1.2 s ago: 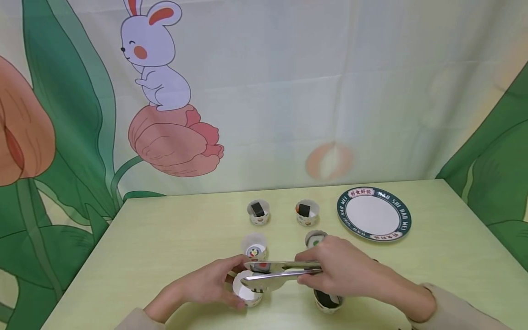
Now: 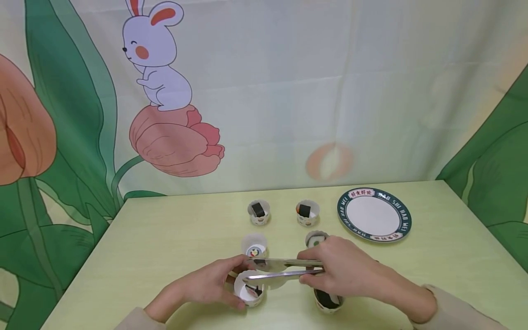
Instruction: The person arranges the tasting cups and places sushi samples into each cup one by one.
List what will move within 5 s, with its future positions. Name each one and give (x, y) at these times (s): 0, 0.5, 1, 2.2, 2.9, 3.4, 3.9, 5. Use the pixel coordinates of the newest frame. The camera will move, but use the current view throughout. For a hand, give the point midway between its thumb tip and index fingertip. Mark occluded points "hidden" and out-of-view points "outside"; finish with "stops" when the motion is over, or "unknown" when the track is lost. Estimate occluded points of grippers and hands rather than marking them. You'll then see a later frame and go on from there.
metal serving tongs: (305, 268) (318, 262) (331, 256) (368, 238) (406, 236) (423, 238) (436, 241) (462, 243)
left hand: (248, 275) (247, 276) (247, 276) (244, 275) (241, 275) (239, 274) (239, 274) (235, 270)
right hand: (289, 261) (299, 255) (311, 252) (342, 233) (373, 228) (389, 227) (401, 226) (431, 230)

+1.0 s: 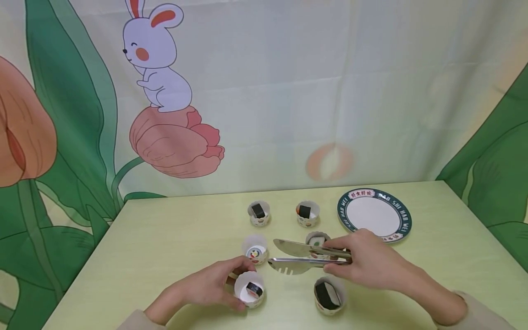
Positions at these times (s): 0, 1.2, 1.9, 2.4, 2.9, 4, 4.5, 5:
metal serving tongs: (332, 257) (368, 238) (406, 236) (424, 239) (437, 242) (463, 243) stops
left hand: (248, 277) (244, 276) (241, 276) (240, 275) (239, 275) (235, 271) (231, 267) (225, 259)
right hand: (312, 253) (343, 234) (373, 229) (389, 228) (401, 227) (431, 230) (434, 231) (435, 232)

